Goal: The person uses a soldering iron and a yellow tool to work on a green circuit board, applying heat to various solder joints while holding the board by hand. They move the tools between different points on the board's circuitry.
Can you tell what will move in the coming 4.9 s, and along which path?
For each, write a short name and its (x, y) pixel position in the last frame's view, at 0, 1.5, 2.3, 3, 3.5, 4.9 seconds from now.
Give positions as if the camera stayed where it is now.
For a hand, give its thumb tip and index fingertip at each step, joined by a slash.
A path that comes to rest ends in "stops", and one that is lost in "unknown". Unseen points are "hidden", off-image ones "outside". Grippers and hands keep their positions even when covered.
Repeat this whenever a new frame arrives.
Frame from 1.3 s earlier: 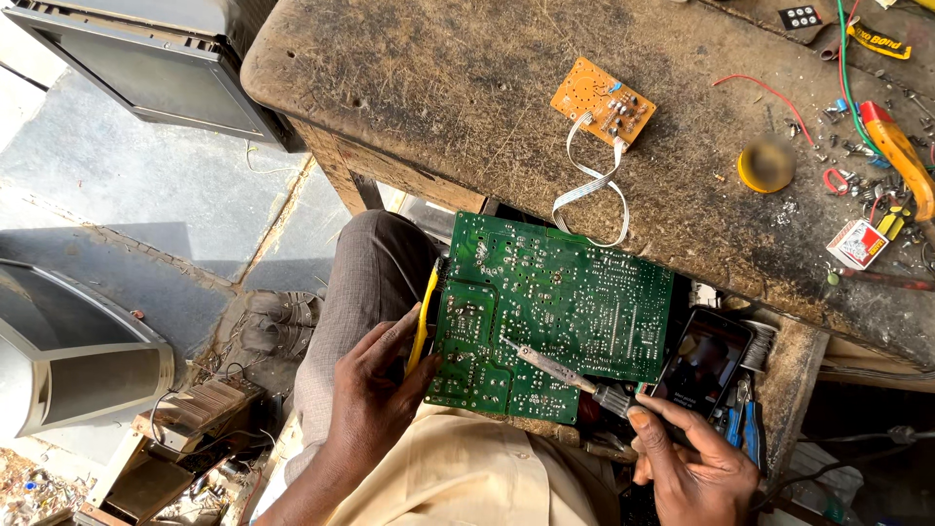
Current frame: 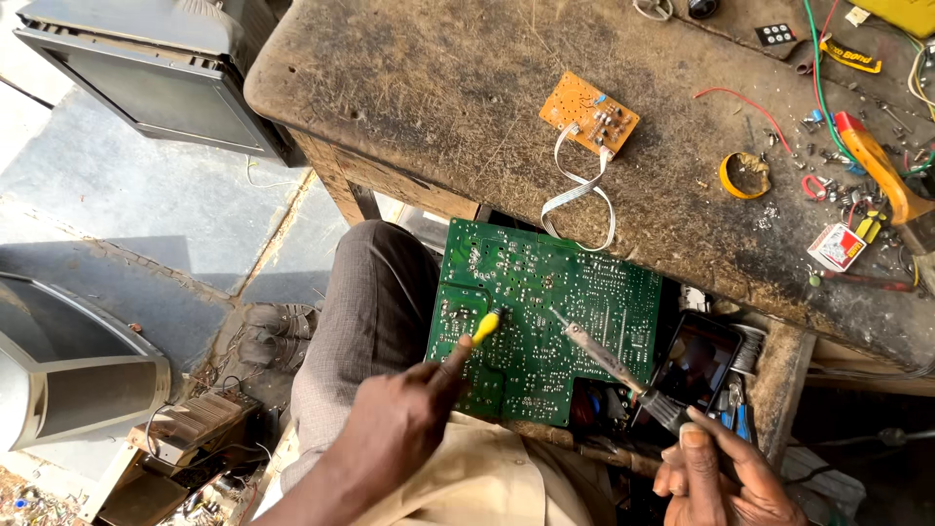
soldering iron: (653, 402) (600, 410) (599, 411) (595, 411) (597, 406) (597, 404)
yellow toothbrush: (459, 355) (424, 329) (425, 330) (427, 332) (430, 334) (473, 364)
left hand: (461, 408)/(479, 369) (435, 361)/(423, 304) (437, 362)/(425, 305) (435, 363)/(431, 311) (436, 362)/(431, 309) (451, 421)/(470, 349)
right hand: (687, 459)/(682, 422) (640, 434)/(644, 417) (641, 437)/(645, 420) (633, 439)/(641, 408) (630, 436)/(636, 407) (627, 431)/(634, 406)

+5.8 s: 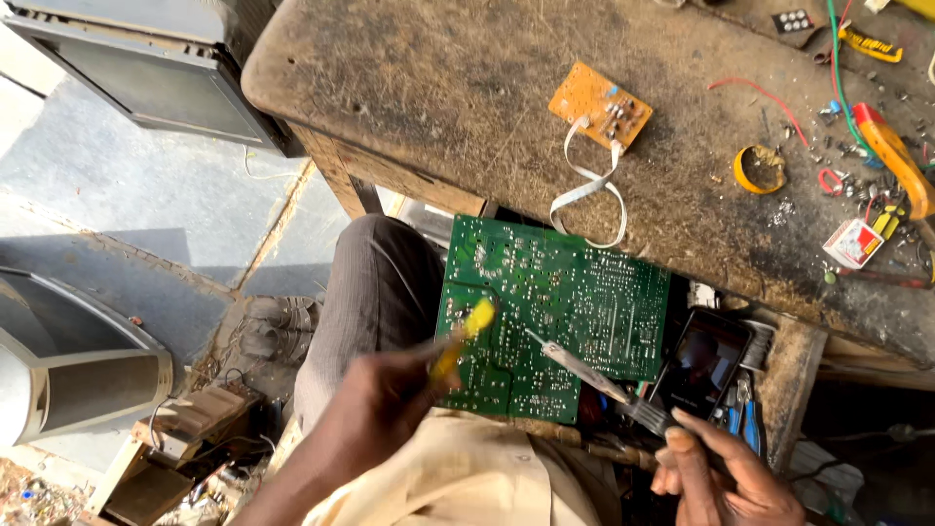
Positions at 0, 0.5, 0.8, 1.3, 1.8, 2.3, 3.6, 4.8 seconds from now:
soldering iron: (638, 409) (602, 403) (605, 405) (607, 400) (608, 390) (601, 394) (661, 400) (614, 371)
yellow toothbrush: (450, 351) (417, 326) (415, 327) (420, 330) (422, 333) (455, 352) (475, 417) (422, 311)
left hand: (454, 397)/(460, 345) (435, 356)/(418, 302) (433, 357)/(417, 305) (434, 360)/(421, 307) (433, 360)/(421, 310) (458, 395)/(455, 336) (475, 429)/(487, 377) (440, 341)/(427, 281)
right hand: (680, 448)/(682, 418) (645, 428)/(649, 407) (650, 433)/(653, 408) (642, 427)/(647, 402) (645, 414)/(648, 386) (637, 416)/(640, 392) (710, 446)/(702, 411) (652, 391)/(653, 370)

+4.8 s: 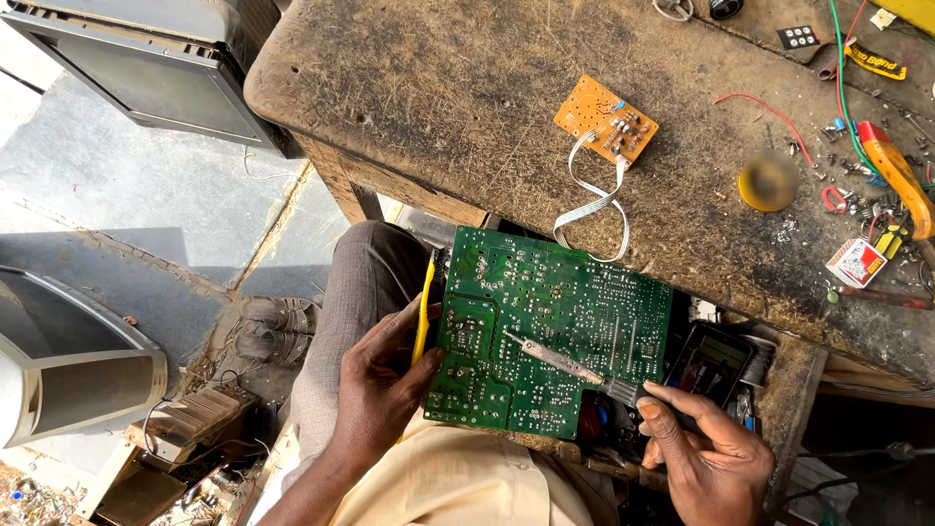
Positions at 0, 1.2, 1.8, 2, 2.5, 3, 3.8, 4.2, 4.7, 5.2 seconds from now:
soldering iron: (614, 387) (610, 385) (611, 374) (611, 371) (610, 369) (607, 372) (603, 391) (726, 400) (627, 391) (614, 385)
yellow toothbrush: (422, 324) (422, 322) (421, 322) (421, 319) (455, 343) (477, 353) (473, 364) (515, 428) (409, 324) (414, 324)
left hand: (440, 356)/(428, 294) (437, 352)/(430, 297) (435, 351)/(428, 297) (437, 347)/(424, 291) (461, 379)/(453, 318) (462, 408)/(478, 331) (470, 409)/(484, 340) (500, 430)/(526, 382) (430, 343)/(419, 294) (431, 343)/(412, 291)
right hand: (652, 409)/(653, 387) (637, 402)/(640, 381) (636, 386)/(642, 371) (640, 386)/(640, 368) (640, 384)/(643, 370) (637, 387)/(642, 373) (639, 410)/(639, 388) (767, 450)/(770, 427) (672, 416)/(675, 394) (649, 403)/(647, 384)

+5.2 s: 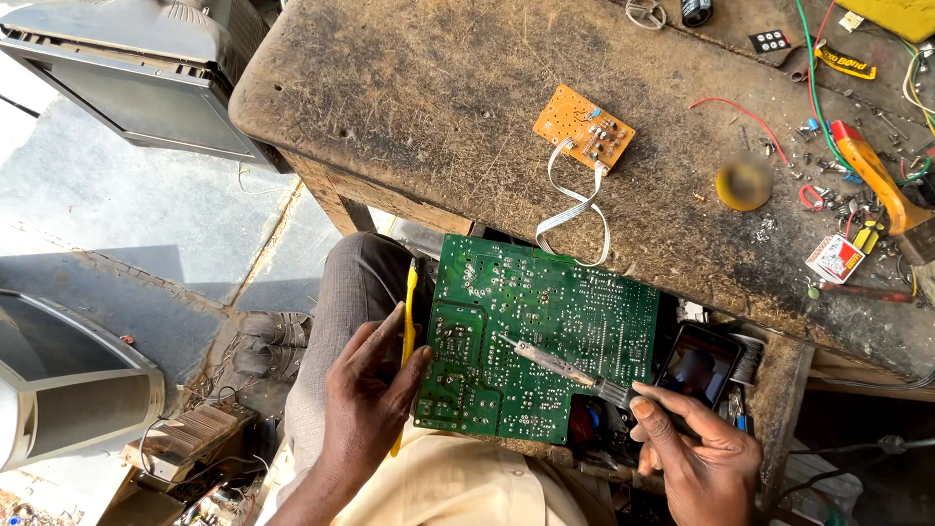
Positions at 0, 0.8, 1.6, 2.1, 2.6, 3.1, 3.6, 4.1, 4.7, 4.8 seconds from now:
soldering iron: (608, 390) (604, 376) (608, 366) (604, 360) (605, 369) (598, 369) (597, 367) (594, 370) (705, 392) (709, 388)
yellow toothbrush: (408, 336) (416, 333) (417, 333) (418, 326) (406, 325) (451, 356) (465, 350) (471, 361) (467, 373) (499, 428)
left hand: (424, 354)/(405, 303) (429, 356)/(414, 305) (431, 352)/(417, 303) (427, 350)/(414, 300) (412, 352)/(400, 303) (448, 388)/(459, 351) (470, 391)/(466, 328) (450, 415)/(464, 338) (484, 430)/(495, 381) (482, 416)/(493, 366)
right hand: (643, 407)/(641, 389) (637, 397)/(637, 367) (638, 378)/(637, 350) (631, 374)/(630, 351) (625, 381)/(628, 362) (620, 381)/(619, 365) (626, 382)/(626, 363) (624, 382)/(626, 366) (764, 444)/(747, 407) (770, 443)/(757, 408)

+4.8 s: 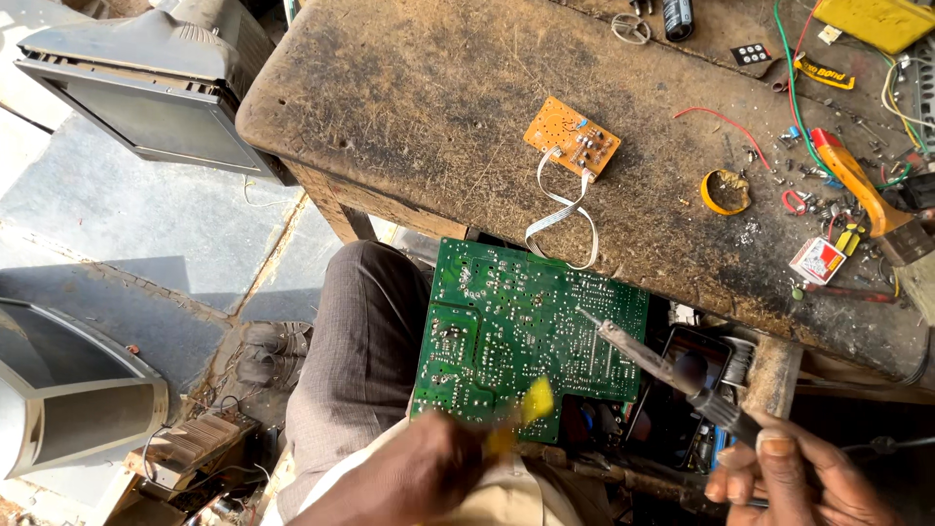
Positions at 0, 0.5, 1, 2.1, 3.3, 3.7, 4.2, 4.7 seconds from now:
soldering iron: (707, 402) (618, 399) (603, 400) (602, 386) (721, 412) (665, 407) (611, 401) (585, 389)
yellow toothbrush: (497, 437) (405, 343) (404, 343) (416, 340) (464, 377) (462, 392) (392, 334) (409, 327)
left hand: (481, 425)/(492, 377) (427, 368)/(412, 314) (418, 366)/(404, 319) (425, 365)/(413, 318) (438, 405)/(459, 370) (447, 413)/(456, 377) (410, 350)/(394, 312) (428, 359)/(414, 311)
right hand: (769, 457)/(755, 423) (667, 420)/(663, 403) (647, 417)/(643, 399) (637, 404)/(634, 377) (770, 467)/(766, 440) (714, 448)/(714, 414) (652, 430)/(656, 406) (628, 412)/(626, 388)

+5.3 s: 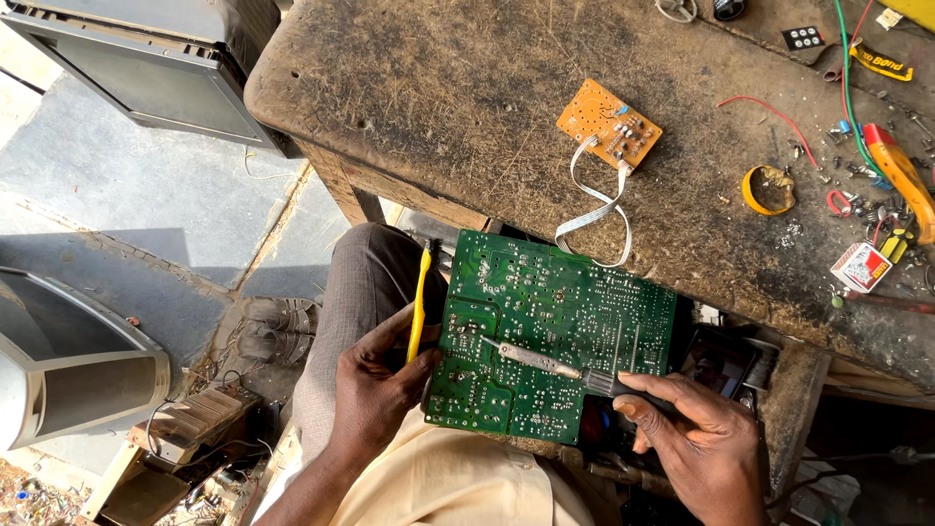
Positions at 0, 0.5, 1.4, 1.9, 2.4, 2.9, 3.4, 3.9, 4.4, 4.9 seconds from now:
soldering iron: (593, 380) (590, 380) (587, 386) (581, 390) (580, 391) (580, 384) (583, 384) (713, 376) (611, 394) (594, 396)
yellow toothbrush: (416, 321) (417, 321) (417, 323) (410, 308) (417, 322) (448, 348) (457, 364) (452, 359) (415, 326) (420, 332)
green circuit board: (551, 333) (551, 333) (551, 334) (533, 342) (539, 342) (550, 327) stops
left hand: (436, 354)/(422, 307) (436, 354)/(423, 307) (435, 355)/(424, 307) (425, 352)/(412, 301) (425, 357)/(409, 308) (450, 389)/(441, 326) (442, 416)/(451, 346) (457, 408)/(472, 371) (438, 378)/(431, 318) (438, 365)/(421, 306)
right hand: (632, 406)/(628, 374) (628, 402)/(625, 374) (620, 415)/(621, 383) (608, 415)/(609, 385) (611, 417)/(610, 389) (615, 408)/(616, 379) (619, 406)/(620, 378) (737, 422)/(724, 399) (655, 422)/(657, 399) (629, 424)/(629, 395)

